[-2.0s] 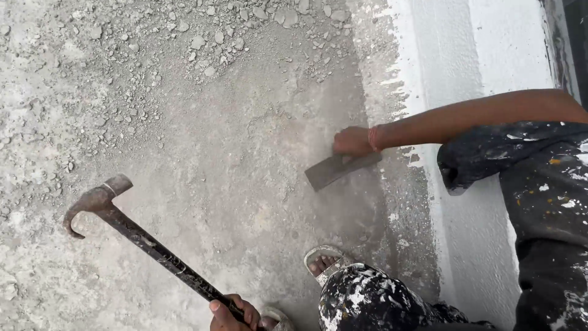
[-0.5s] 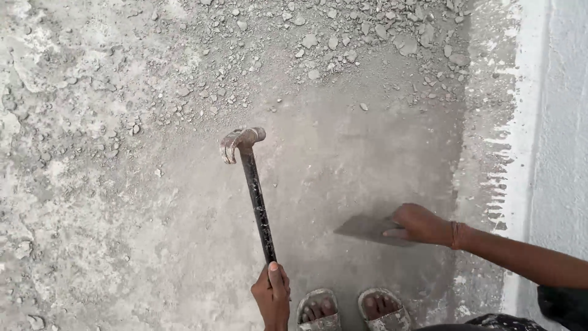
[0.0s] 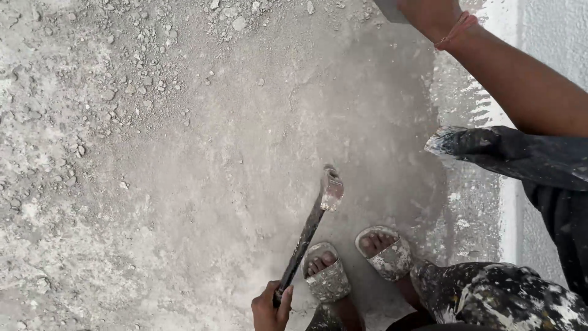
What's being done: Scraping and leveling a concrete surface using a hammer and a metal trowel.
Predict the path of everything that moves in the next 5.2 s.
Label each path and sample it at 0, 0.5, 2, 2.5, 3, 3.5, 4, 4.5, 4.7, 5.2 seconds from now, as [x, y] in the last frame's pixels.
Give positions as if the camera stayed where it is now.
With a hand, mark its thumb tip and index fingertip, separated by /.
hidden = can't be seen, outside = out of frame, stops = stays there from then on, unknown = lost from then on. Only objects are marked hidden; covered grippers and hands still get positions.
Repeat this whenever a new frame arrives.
claw hammer with black handle: [306, 237] [303, 208] [313, 184] [450, 159] [428, 159] [476, 158] [480, 195] [453, 204] [451, 191] [449, 180]
flat metal trowel blade: hidden hidden [362, 246] [370, 227] [376, 199] [406, 242] [402, 255] [409, 253] [409, 255] [406, 251]
left hand: [285, 283]/[282, 288] [287, 259]/[285, 271] [292, 245]/[291, 260] [400, 262]/[387, 230] [353, 218]/[364, 200] [383, 254]/[394, 239] [375, 265]/[385, 249] [380, 266]/[389, 250] [381, 267]/[389, 250] [381, 262]/[386, 250]

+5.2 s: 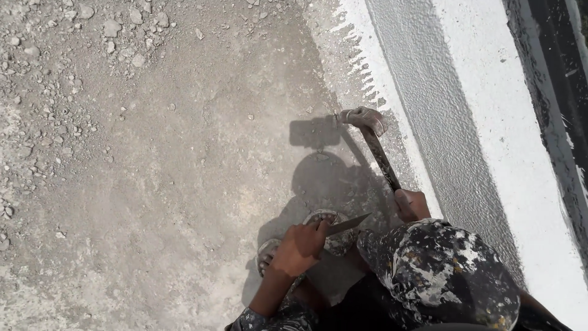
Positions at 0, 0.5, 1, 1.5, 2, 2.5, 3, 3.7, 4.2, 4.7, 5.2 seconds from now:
claw hammer with black handle: [379, 154] [384, 156] [367, 161] [350, 152] [357, 136] [335, 127] [311, 86] [310, 105] [302, 120] [314, 119] [317, 116]
flat metal trowel blade: [339, 227] [339, 227] [338, 222] [335, 217] [341, 225] [335, 225] [329, 219] [337, 222] stops
left hand: [318, 244]/[322, 231] [317, 242]/[322, 224] [315, 239]/[321, 217] [313, 235]/[319, 216] [316, 235]/[321, 220] [313, 231]/[315, 222] [313, 231]/[319, 218] [317, 231]/[322, 218] stops
right hand: [393, 195]/[397, 213] [395, 190]/[395, 208] [400, 178]/[394, 198] [391, 174]/[387, 184] [384, 162]/[386, 170] [355, 149]/[363, 170] [340, 127]/[357, 148] [325, 115]/[332, 139] [316, 127]/[332, 150] [334, 122]/[338, 147] [331, 135]/[342, 161]

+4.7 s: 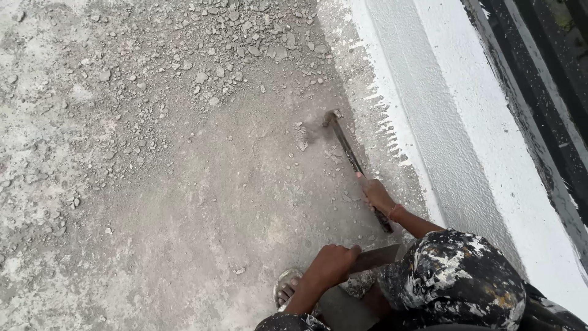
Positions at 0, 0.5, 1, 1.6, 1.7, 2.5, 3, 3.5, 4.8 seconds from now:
claw hammer with black handle: [353, 160] [355, 159] [354, 155] [351, 139] [355, 102] [355, 143] [358, 141] [358, 141] [456, 134]
right hand: [370, 164]/[371, 187] [365, 176]/[373, 200] [365, 161]/[369, 184] [363, 152]/[376, 175] [376, 132]/[386, 157] [373, 139]/[370, 161] [370, 143]/[375, 166] [368, 150]/[377, 167] [407, 175]/[393, 191]

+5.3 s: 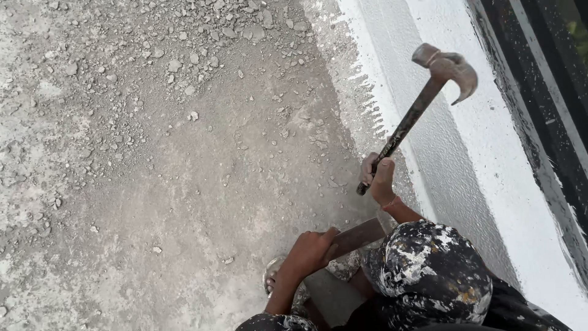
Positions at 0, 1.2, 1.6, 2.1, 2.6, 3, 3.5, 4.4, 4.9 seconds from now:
claw hammer with black handle: [411, 118] [367, 133] [359, 157] [359, 157] [343, 122] [345, 136] [350, 136] [334, 123] [331, 112]
flat metal trowel blade: [351, 239] [350, 232] [353, 233] [354, 238] [349, 233] [348, 225] [353, 231] [341, 225] [343, 222]
left hand: [337, 249]/[335, 236] [339, 244]/[336, 231] [337, 245]/[335, 234] [335, 246]/[333, 234] [334, 241]/[331, 228] [335, 236]/[334, 224] [337, 241]/[335, 229] [328, 235]/[325, 225] [327, 235]/[324, 223]
right hand: [391, 155]/[374, 170] [382, 163]/[383, 187] [374, 171]/[377, 194] [368, 183]/[371, 187] [360, 141]/[368, 164] [356, 147]/[365, 169] [360, 147]/[364, 169] [348, 126]/[351, 145] [346, 110]/[349, 134]

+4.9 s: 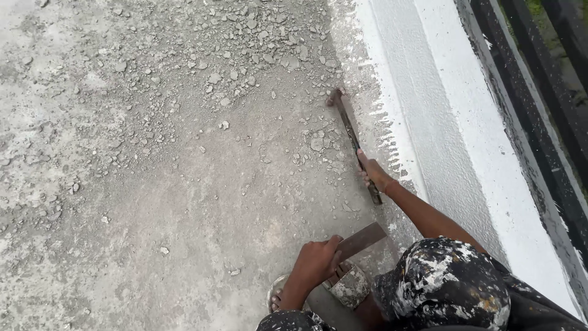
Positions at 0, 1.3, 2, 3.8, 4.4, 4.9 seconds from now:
claw hammer with black handle: [353, 138] [443, 52] [467, 81] hidden [394, 223] [392, 229]
flat metal trowel blade: [355, 243] [89, 112] [343, 231] [303, 134] [296, 82] [250, 69]
left hand: [337, 253]/[336, 241] [110, 135]/[82, 125] [333, 231]/[332, 216] [303, 132]/[296, 119] [302, 84]/[293, 72] [257, 75]/[252, 67]
right hand: [368, 138]/[367, 160] [402, 104]/[389, 129] [489, 138]/[489, 179] unknown

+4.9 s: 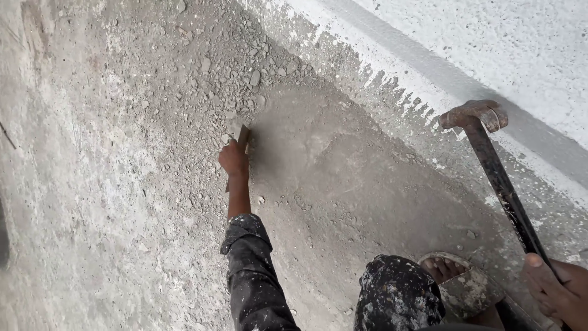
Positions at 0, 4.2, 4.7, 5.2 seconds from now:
claw hammer with black handle: [501, 184] hidden hidden [300, 174]
flat metal trowel blade: [240, 150] [291, 285] [362, 317] [274, 267]
left hand: [248, 147]/[240, 147] [289, 286]/[283, 280] [353, 318]/[351, 307] [275, 272]/[268, 268]

